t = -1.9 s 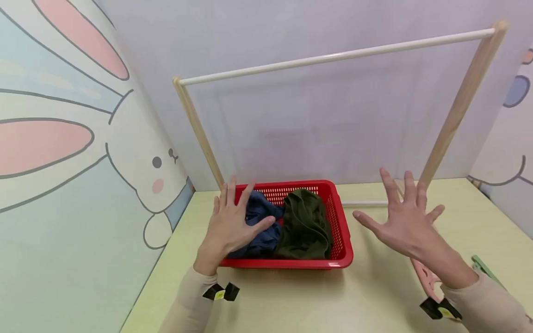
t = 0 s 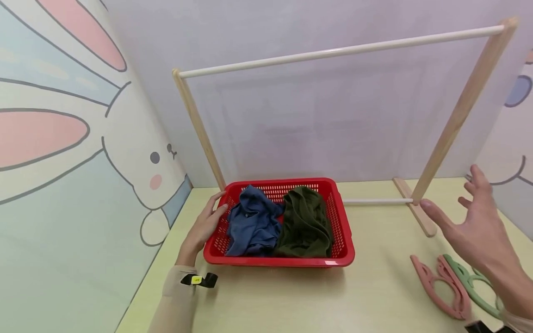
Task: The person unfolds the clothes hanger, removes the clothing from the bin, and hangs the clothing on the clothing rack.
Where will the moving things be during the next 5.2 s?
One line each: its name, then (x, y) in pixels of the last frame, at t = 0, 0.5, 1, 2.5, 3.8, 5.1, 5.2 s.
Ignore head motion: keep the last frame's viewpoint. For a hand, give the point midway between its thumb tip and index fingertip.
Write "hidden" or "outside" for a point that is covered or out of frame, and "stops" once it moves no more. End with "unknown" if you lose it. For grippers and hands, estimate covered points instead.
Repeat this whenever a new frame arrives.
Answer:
green folding clothes hanger: (476, 285) (476, 285) (476, 285) (476, 285) (481, 274) (415, 170) (412, 169)
right hand: (458, 187) (496, 203) (513, 224) (496, 272) (498, 279) (420, 178) (415, 176)

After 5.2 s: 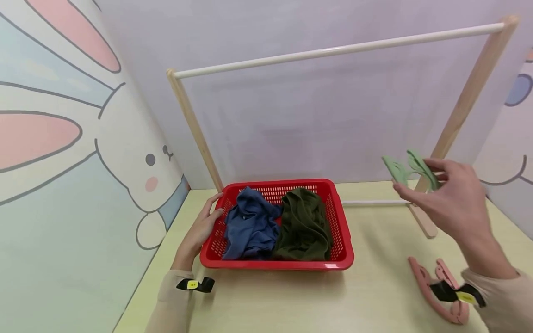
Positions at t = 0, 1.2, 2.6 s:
green folding clothes hanger: (414, 173) (359, 163) (350, 167)
left hand: (219, 202) (218, 202) (248, 172)
right hand: (416, 176) (361, 164) (352, 168)

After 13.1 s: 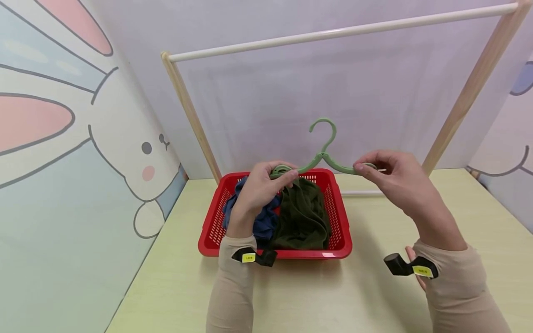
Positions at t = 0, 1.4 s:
right hand: (358, 169) (385, 154)

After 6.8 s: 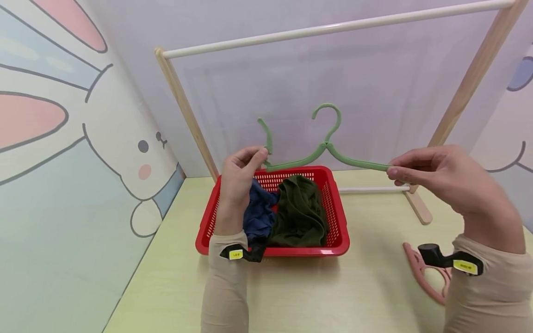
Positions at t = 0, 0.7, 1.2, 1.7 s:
green folding clothes hanger: (326, 144) (346, 130) (346, 131) (341, 136)
left hand: (266, 152) (260, 158) (269, 173) (274, 175)
right hand: (396, 174) (416, 166) (419, 164) (411, 167)

